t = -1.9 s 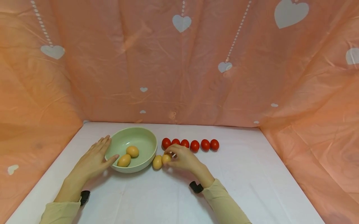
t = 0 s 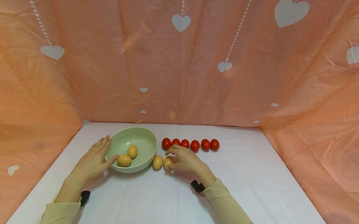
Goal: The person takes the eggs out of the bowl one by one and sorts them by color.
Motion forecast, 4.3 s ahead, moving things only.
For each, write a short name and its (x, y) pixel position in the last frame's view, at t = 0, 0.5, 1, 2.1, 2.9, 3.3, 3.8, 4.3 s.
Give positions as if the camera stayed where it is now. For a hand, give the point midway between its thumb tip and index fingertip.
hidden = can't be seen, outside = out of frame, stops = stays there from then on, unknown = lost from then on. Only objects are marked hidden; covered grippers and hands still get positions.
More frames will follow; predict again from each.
tan egg: (132, 152) (132, 152) (132, 152) (132, 151) (134, 152) (135, 152) (135, 150) (139, 147)
right hand: (164, 162) (158, 152) (145, 147) (130, 148) (129, 153) (131, 153) (130, 152) (133, 149)

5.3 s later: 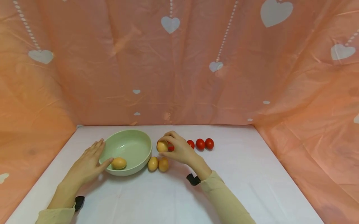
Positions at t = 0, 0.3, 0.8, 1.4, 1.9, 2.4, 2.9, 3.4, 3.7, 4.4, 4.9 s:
tan egg: (162, 147) (171, 151) (175, 161) (175, 165) stops
right hand: (157, 148) (165, 153) (171, 161) (171, 167) (171, 167) (170, 161) (159, 152) (145, 152) (135, 154) (124, 159) (119, 159)

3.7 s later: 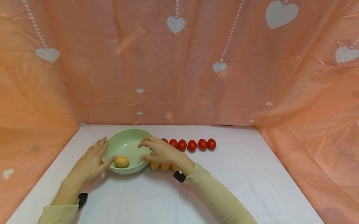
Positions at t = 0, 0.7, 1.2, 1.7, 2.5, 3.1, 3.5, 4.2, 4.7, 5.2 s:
tan egg: (122, 162) (122, 162) (122, 162) (121, 162) (123, 161) (127, 154) (132, 148) (148, 144) (162, 146) (178, 150)
right hand: (138, 153) (127, 157) (122, 157) (119, 161) (121, 160) (125, 153) (130, 148) (145, 144) (159, 146) (175, 151)

